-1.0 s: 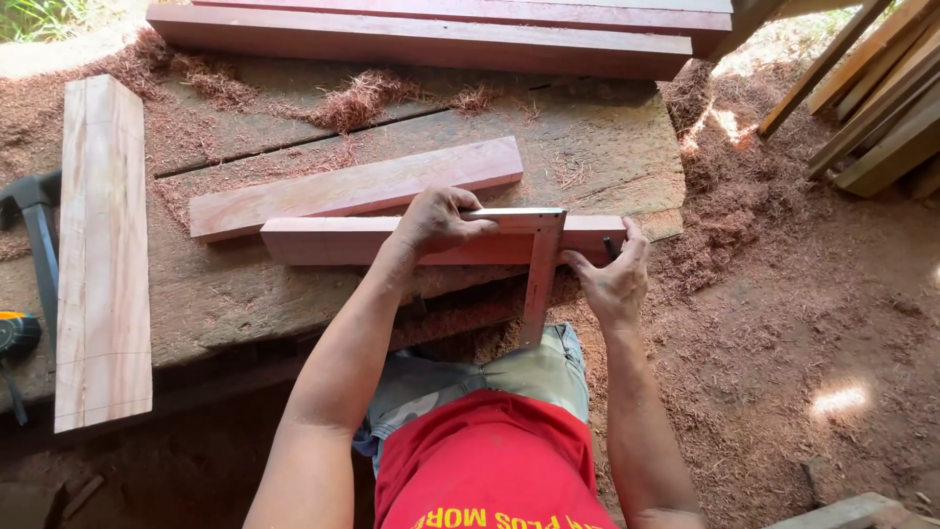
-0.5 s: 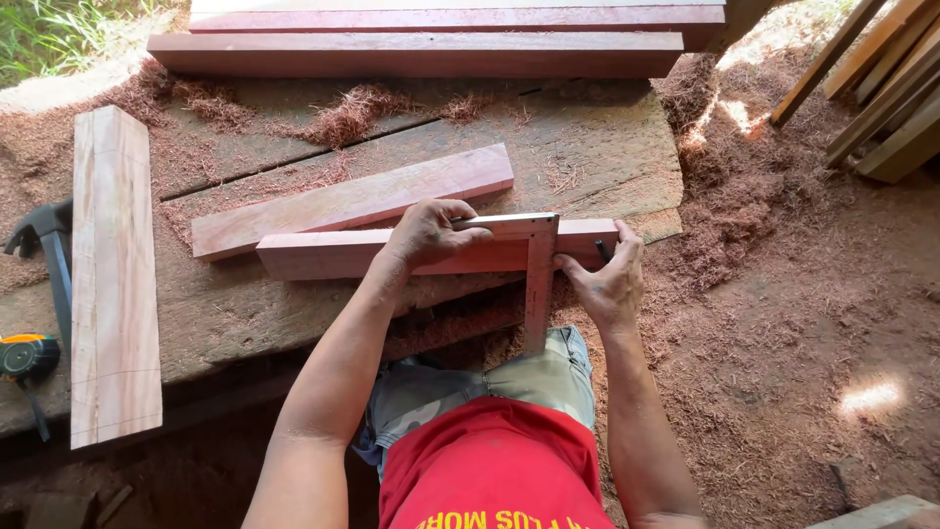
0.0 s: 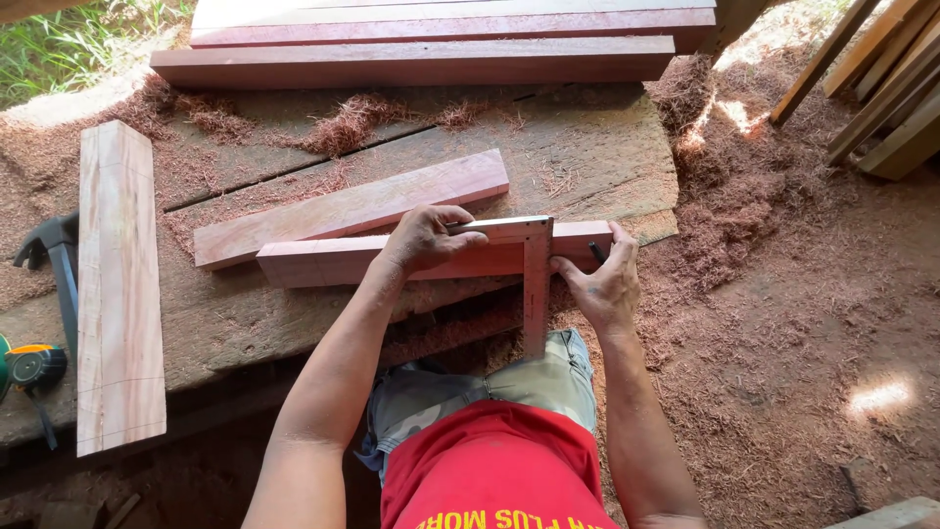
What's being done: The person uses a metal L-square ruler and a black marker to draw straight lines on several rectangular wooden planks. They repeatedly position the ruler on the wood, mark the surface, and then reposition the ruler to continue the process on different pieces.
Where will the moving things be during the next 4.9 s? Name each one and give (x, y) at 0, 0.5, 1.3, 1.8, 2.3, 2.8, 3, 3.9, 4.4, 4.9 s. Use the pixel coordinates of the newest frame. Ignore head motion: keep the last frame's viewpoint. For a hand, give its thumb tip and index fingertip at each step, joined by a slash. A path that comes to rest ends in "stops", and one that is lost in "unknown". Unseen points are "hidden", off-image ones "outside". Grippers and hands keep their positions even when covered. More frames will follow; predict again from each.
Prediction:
metal L-square ruler: (536, 259) (537, 258) (537, 258) (538, 260) (537, 261) (538, 263) (537, 259) (540, 261) (570, 260) (549, 266)
marker pen with black cap: (598, 253) (596, 253) (618, 286) (577, 290) (572, 292) (584, 342) (591, 287) (580, 308) (613, 282) (588, 289)
reddish wooden plank: (436, 254) (438, 256) (438, 257) (439, 258) (438, 259) (439, 260) (438, 257) (443, 258) (442, 255) (417, 260)
left hand: (483, 241)/(477, 232) (483, 241)/(478, 234) (483, 241)/(475, 231) (483, 240)/(476, 234) (484, 241)/(476, 233) (483, 241)/(476, 231) (484, 241)/(477, 232) (485, 244)/(479, 233) (522, 240)/(510, 225) (496, 249)/(487, 232)
right hand: (550, 262)/(616, 224) (551, 262)/(617, 224) (650, 289)/(623, 272) (572, 292)/(575, 272) (567, 292)/(571, 274) (575, 329)/(576, 315) (585, 290)/(590, 271) (565, 300)/(569, 291) (586, 267)/(612, 243) (567, 276)/(584, 250)

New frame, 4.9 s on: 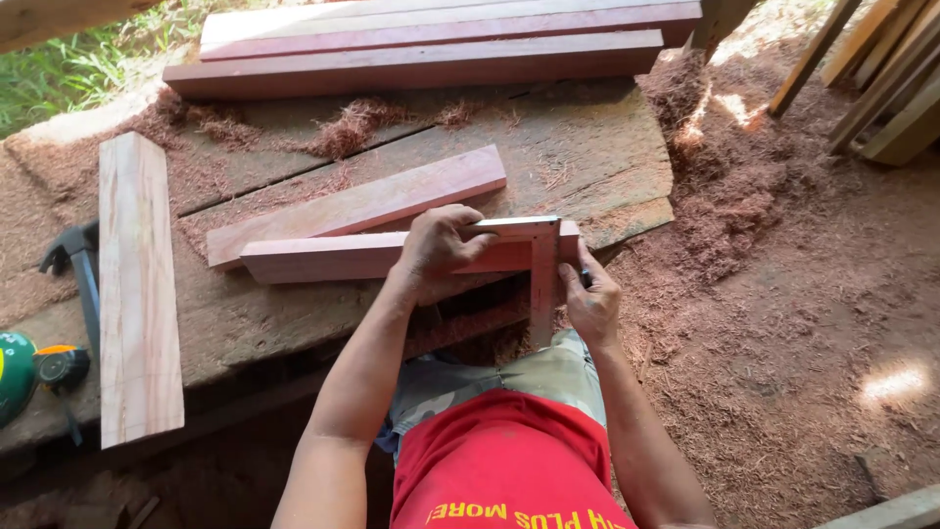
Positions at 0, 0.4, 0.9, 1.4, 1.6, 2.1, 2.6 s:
metal L-square ruler: (543, 256) (515, 265) stops
marker pen with black cap: (585, 278) (563, 284) (567, 283) (566, 280) (565, 281) (615, 281) (556, 289)
reddish wooden plank: (413, 254) (379, 263) stops
left hand: (490, 240)/(481, 224) (465, 250)/(454, 237) (467, 247)/(456, 232) stops
right hand: (562, 265)/(579, 238) (536, 276)/(547, 254) (541, 271)/(547, 254) (541, 272)/(547, 254) (541, 272)/(547, 254) (639, 290)/(616, 271) (549, 292)/(554, 270)

